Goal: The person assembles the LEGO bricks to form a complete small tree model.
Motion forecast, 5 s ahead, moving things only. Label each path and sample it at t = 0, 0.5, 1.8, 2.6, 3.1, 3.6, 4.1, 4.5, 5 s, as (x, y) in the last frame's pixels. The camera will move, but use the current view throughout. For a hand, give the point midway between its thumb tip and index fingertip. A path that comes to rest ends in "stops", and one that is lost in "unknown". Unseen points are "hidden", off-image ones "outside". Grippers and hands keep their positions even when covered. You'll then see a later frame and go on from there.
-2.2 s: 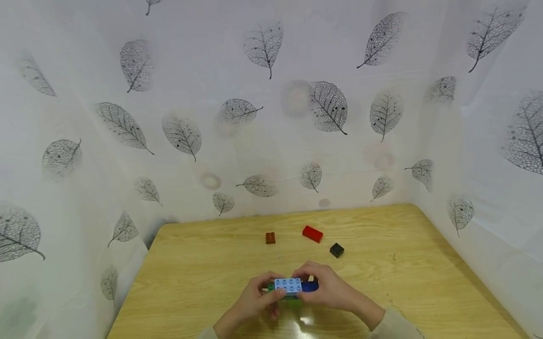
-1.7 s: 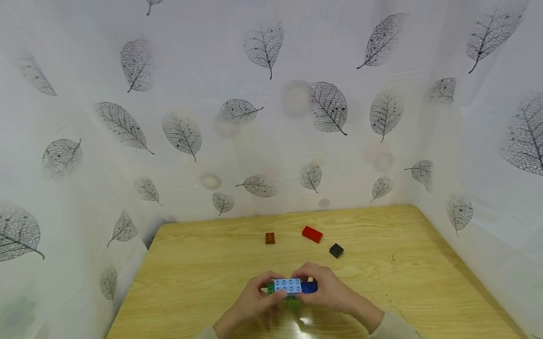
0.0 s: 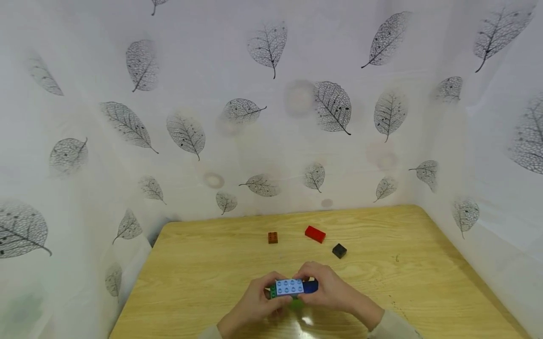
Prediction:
black square LEGO brick: (339, 250) (339, 250) (339, 250) (339, 251) (339, 250) (339, 250) (334, 252) (323, 264) (318, 277)
right hand: (295, 291) (294, 290) (294, 291) (332, 250) (339, 251) (339, 252) (335, 254) (323, 266) (316, 280)

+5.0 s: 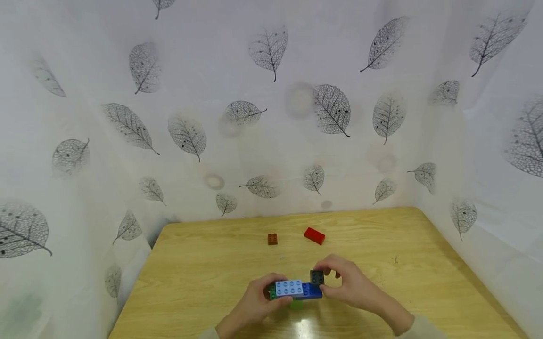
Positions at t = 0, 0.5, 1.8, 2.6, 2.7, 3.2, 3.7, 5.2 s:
black square LEGO brick: (317, 278) (311, 286) stops
right hand: (316, 281) (309, 290) (306, 289) (307, 290) (306, 290) (306, 290) (315, 247) (322, 241)

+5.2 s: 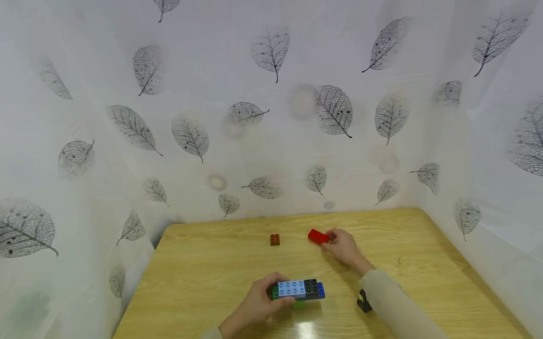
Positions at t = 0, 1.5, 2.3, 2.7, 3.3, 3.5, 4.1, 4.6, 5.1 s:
red LEGO brick: (318, 237) (303, 272) (299, 283) stops
right hand: (324, 242) (311, 274) (306, 287) stops

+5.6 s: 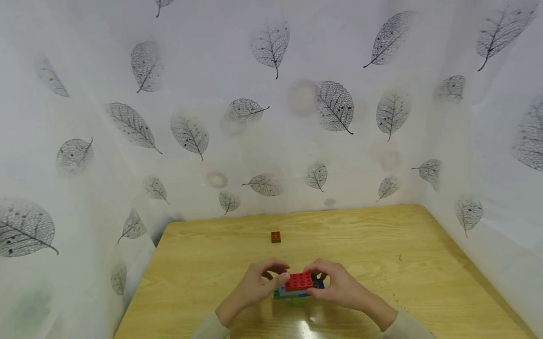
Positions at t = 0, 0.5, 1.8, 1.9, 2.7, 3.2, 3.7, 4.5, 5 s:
brown square LEGO brick: (276, 237) (276, 237) (276, 237) (276, 237) (275, 235) (288, 252) (296, 269) (299, 276) (299, 277)
left hand: (288, 272) (267, 243) (275, 237) (275, 237) (274, 238) (286, 254) (295, 272) (298, 281) (297, 282)

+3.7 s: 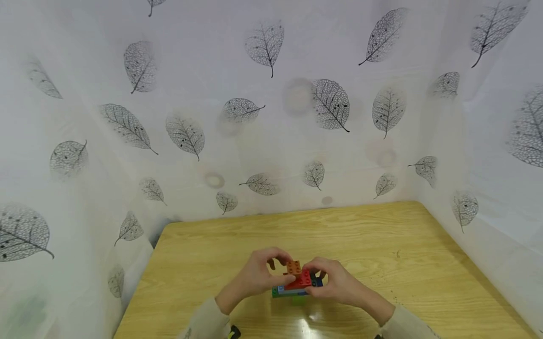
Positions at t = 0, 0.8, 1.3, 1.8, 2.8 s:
light blue LEGO brick: (282, 290) (280, 280) (280, 279) (279, 280) (288, 272)
black square LEGO brick: (314, 279) (314, 278) (314, 278) (314, 278) (307, 262)
red LEGO brick: (300, 281) (304, 278) (305, 276) (305, 278) (291, 262)
brown square LEGO brick: (294, 267) (297, 275) (297, 276) (297, 276) (289, 253)
green and blue LEGO tree base: (297, 296) (297, 295) (298, 294) (298, 294) (292, 278)
left hand: (293, 271) (296, 280) (295, 281) (296, 281) (286, 260)
right hand: (302, 282) (301, 281) (300, 278) (298, 279) (296, 266)

